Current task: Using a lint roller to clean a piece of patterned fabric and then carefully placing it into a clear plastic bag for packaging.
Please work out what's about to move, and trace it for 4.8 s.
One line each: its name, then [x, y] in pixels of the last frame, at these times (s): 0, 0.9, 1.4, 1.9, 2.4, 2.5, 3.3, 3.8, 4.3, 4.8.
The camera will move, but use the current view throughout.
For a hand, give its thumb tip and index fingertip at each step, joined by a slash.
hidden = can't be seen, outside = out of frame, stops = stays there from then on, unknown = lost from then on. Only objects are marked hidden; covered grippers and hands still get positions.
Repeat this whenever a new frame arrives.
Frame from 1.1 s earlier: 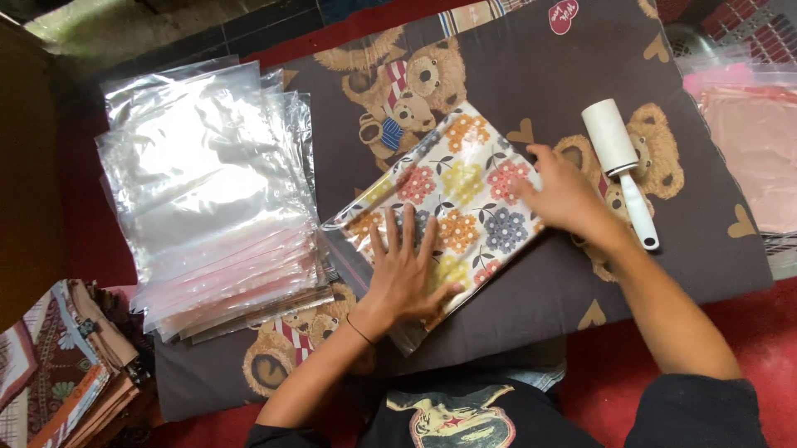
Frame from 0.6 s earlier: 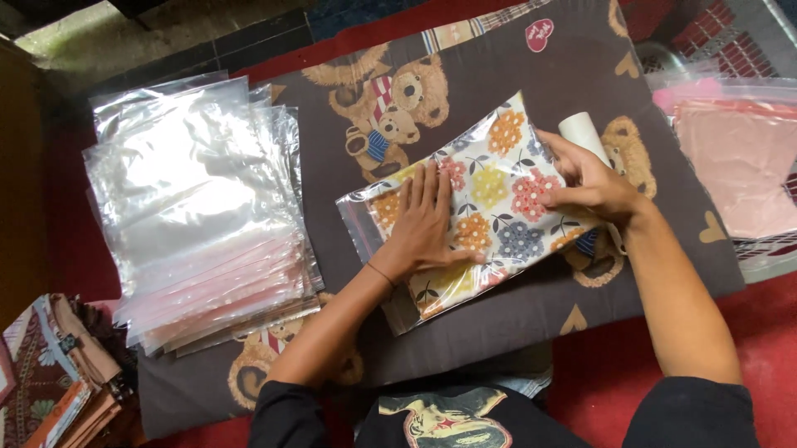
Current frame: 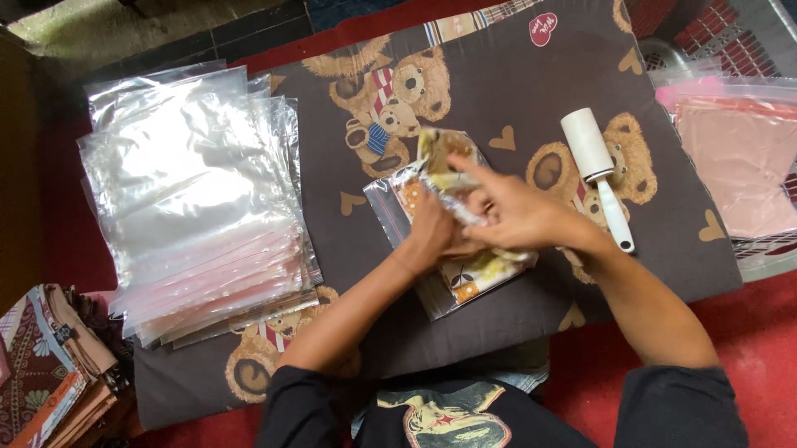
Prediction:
left hand: [492, 241]/[475, 180] [440, 217]/[437, 180] [450, 235]/[440, 186] [456, 200]/[469, 160] [453, 200]/[463, 160] [453, 201]/[463, 160] [449, 203]/[463, 164] [448, 205]/[463, 165] [404, 194]/[414, 163] [375, 210]/[367, 218]
right hand: [469, 239]/[446, 157] [443, 273]/[450, 200] [441, 282]/[451, 199] [432, 271]/[464, 194] [434, 266]/[460, 196] [433, 265]/[459, 197] [434, 265]/[454, 203] [445, 259]/[458, 203] [426, 244]/[445, 181] [416, 245]/[413, 190]

